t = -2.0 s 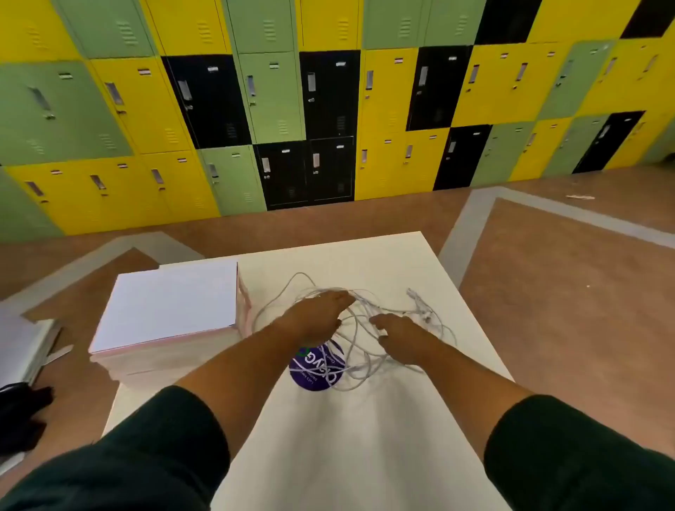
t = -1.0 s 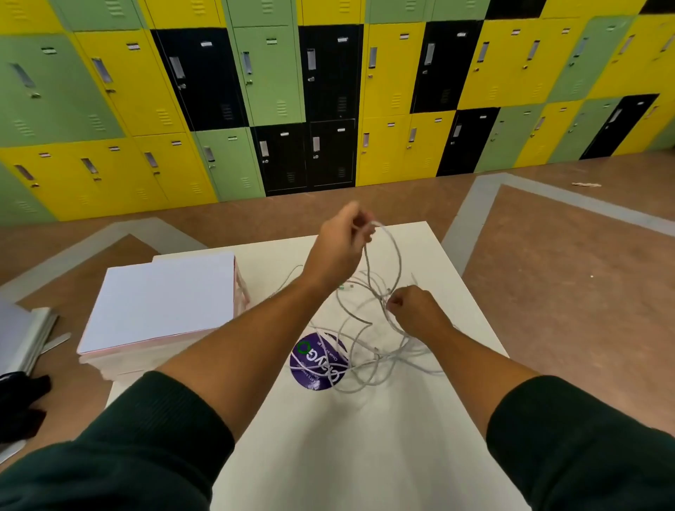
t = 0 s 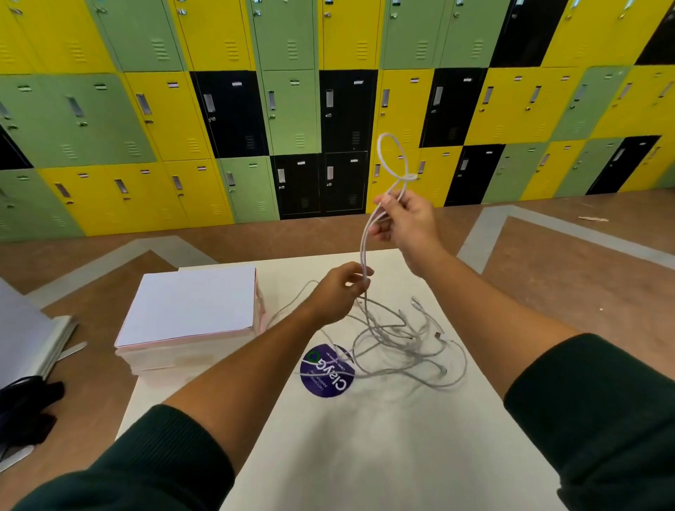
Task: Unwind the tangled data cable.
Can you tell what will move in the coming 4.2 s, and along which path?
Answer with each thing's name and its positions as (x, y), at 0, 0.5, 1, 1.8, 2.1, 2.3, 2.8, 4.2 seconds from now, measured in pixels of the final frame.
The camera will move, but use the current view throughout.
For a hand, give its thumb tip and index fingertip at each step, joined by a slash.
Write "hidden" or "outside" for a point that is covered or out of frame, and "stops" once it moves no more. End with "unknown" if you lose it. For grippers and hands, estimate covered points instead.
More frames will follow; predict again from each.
white data cable: (374, 216) (378, 221) (383, 215) (377, 224) (376, 235) (370, 251) (334, 269) (337, 272)
tangled bunch of grey cables: (392, 339) (388, 329) (380, 333) (389, 340) (388, 342) (388, 344) (376, 348) (369, 343)
left hand: (367, 285)/(372, 275) (347, 245)/(354, 251) (350, 234)/(357, 245) (356, 258)/(369, 269) (369, 266)/(375, 273) (374, 278)/(377, 279) (333, 281)/(339, 287) (306, 282)/(324, 286)
right hand: (387, 199)/(376, 204) (405, 243)/(402, 241) (374, 286)/(368, 290) (388, 226)/(382, 230) (386, 244)/(384, 247) (370, 251)/(371, 256) (355, 297)/(350, 294) (356, 268)/(348, 271)

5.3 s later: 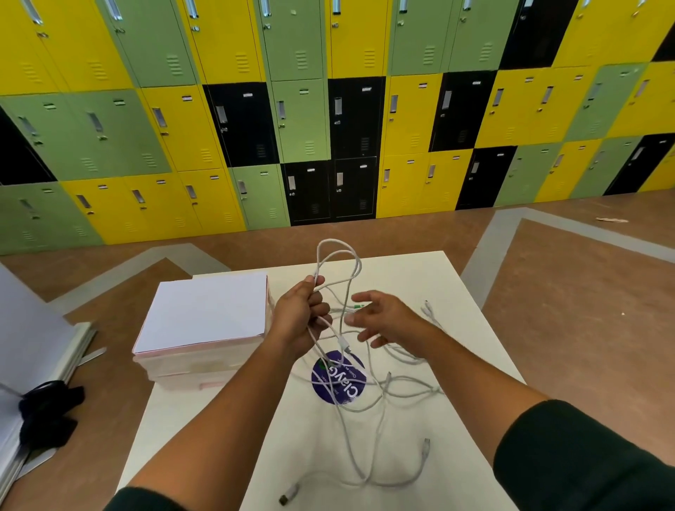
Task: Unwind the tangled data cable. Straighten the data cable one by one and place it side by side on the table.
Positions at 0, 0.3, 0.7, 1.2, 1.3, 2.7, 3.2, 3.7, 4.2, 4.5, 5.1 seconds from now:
white data cable: (343, 295) (336, 308) (335, 381) (317, 439) (316, 444) (331, 468) (353, 477) (355, 476) (381, 479) (378, 490) outside
tangled bunch of grey cables: (385, 358) (390, 359) (374, 345) stops
left hand: (312, 280)/(324, 282) (318, 290)/(327, 294) (309, 340)/(321, 345) (283, 417)/(291, 421) (282, 419)/(289, 423) (309, 415)/(324, 421) (304, 436)/(312, 436) (292, 434)/(308, 438) (278, 451)/(285, 464) (301, 444)/(312, 455) (300, 431)/(304, 457)
right hand: (343, 318)/(351, 300) (341, 316)/(347, 303) (355, 352)/(357, 351) (360, 492)/(359, 459) (362, 483)/(362, 464) (343, 415)/(338, 415) (357, 419)/(356, 433) (367, 424)/(359, 426) (396, 433)/(380, 429) (347, 420)/(338, 393) (325, 434)/(317, 432)

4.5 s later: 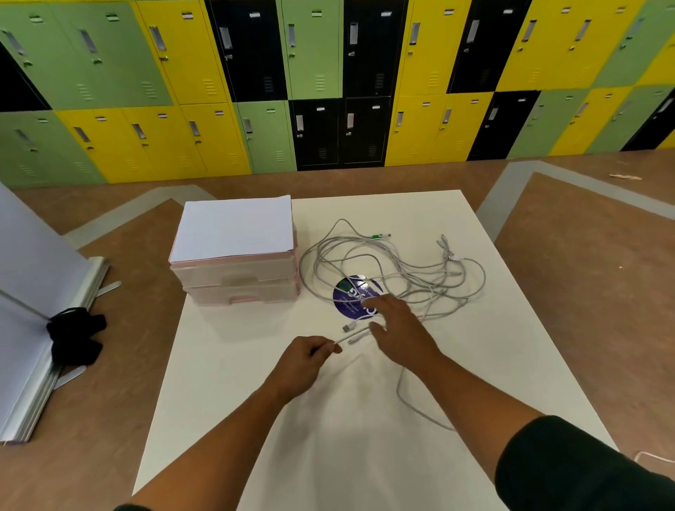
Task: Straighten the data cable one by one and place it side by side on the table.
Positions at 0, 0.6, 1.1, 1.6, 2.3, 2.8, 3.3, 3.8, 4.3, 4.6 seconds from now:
white data cable: (401, 379) (418, 417) (426, 424) (332, 348) (289, 367) (280, 378) (287, 377) (283, 379) (282, 380) (277, 380)
left hand: (331, 343)/(341, 352) (331, 332)/(335, 352) (337, 337)/(344, 349) (318, 346)/(315, 354) (286, 362)/(289, 372) (270, 377)/(278, 380) (258, 379)/(271, 364) (244, 389)/(247, 397) (242, 388)/(238, 404) (247, 388)/(243, 395)
right hand: (373, 325)/(364, 304) (353, 335)/(345, 335) (346, 338)/(346, 343) (343, 343)/(341, 350) (297, 365)/(292, 371) (284, 377)/(285, 383) (302, 373)/(303, 379) (304, 374)/(306, 379) (314, 371)/(316, 388) (299, 375)/(309, 390)

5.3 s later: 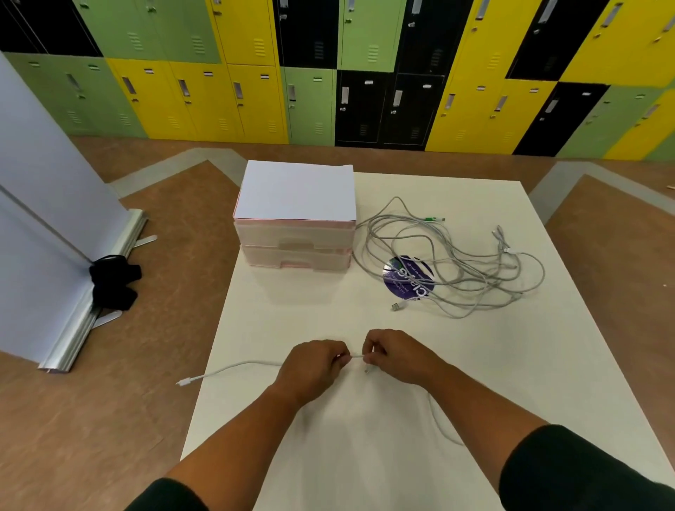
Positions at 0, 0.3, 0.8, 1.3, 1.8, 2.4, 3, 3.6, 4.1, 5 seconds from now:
white data cable: (356, 356) (364, 351) (366, 359) (386, 356) (393, 352) (401, 365) (400, 360) (397, 360) (413, 357) (444, 358)
left hand: (346, 351)/(345, 357) (348, 347)/(343, 353) (352, 358)/(356, 343) (369, 351)/(363, 363) (380, 357)/(381, 343) (384, 359)/(384, 366) (385, 356)/(386, 364) (383, 356)/(388, 369) (417, 356)/(414, 365) (443, 354)/(443, 361)
right hand: (365, 356)/(367, 357) (377, 348)/(388, 356) (392, 357)/(388, 370) (402, 364)/(404, 368) (418, 355)/(414, 361) (453, 334)/(466, 360) (490, 324)/(505, 343) (410, 360)/(407, 367) (423, 355)/(421, 357) (457, 354)/(452, 357)

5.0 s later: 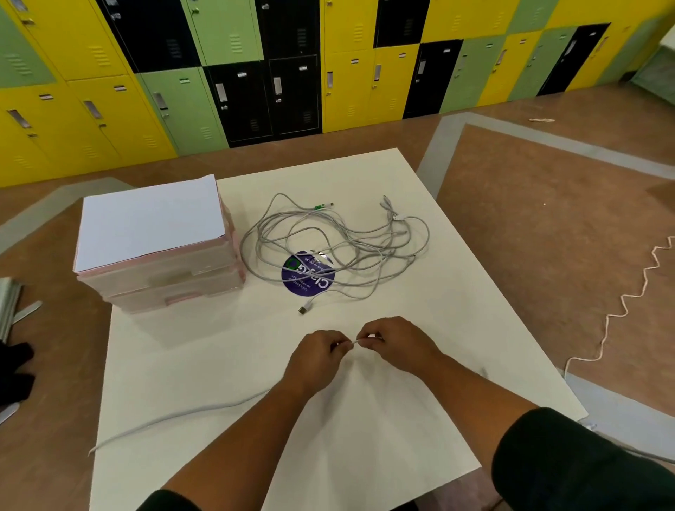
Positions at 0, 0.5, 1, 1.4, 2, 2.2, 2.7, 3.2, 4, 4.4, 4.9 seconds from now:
white data cable: (351, 345) (374, 335) (377, 339) (377, 340) (381, 338) (386, 341) (391, 336) (389, 336) (380, 338) (337, 327) (337, 327)
left hand: (349, 342)/(352, 347) (357, 343)/(360, 346) (357, 345)/(353, 347) (357, 351)/(353, 351) (359, 346)/(359, 347) (360, 352)/(363, 351) (364, 348)/(369, 347) (366, 347)/(363, 350) (366, 344)/(352, 344) (328, 282)/(326, 276) (334, 268)/(337, 267)
right hand: (361, 338)/(359, 340) (411, 321)/(429, 327) (439, 319)/(438, 324) (458, 307)/(457, 312) (490, 311)/(478, 312) (500, 309)/(489, 309) (523, 305)/(503, 290) (508, 308)/(498, 308) (504, 314)/(503, 307) (437, 274)/(427, 267) (346, 275)/(339, 265)

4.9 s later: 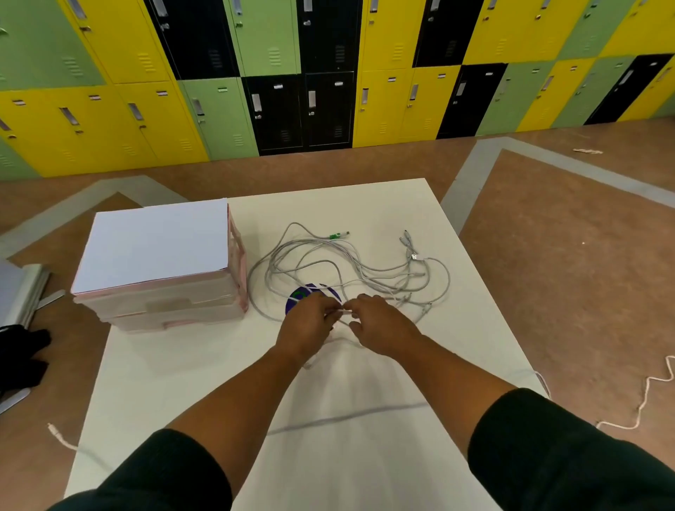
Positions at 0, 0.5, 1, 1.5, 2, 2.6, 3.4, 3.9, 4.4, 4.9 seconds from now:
left hand: (339, 310)/(343, 309) (308, 269)/(319, 267) (292, 263)/(294, 267) (320, 263)/(316, 264) (314, 262)/(312, 251) (313, 230)/(312, 227) (317, 212)/(326, 218) (325, 235)/(323, 232) (295, 257)/(298, 257) (292, 229)/(293, 220)
right hand: (351, 320)/(345, 306) (343, 231)/(343, 244) (406, 253)/(396, 238) (357, 331)/(355, 272) (323, 254)/(322, 262) (325, 182)/(314, 191) (357, 224)/(348, 230) (338, 237)/(333, 238) (377, 128)/(372, 130) (361, 117)/(354, 119)

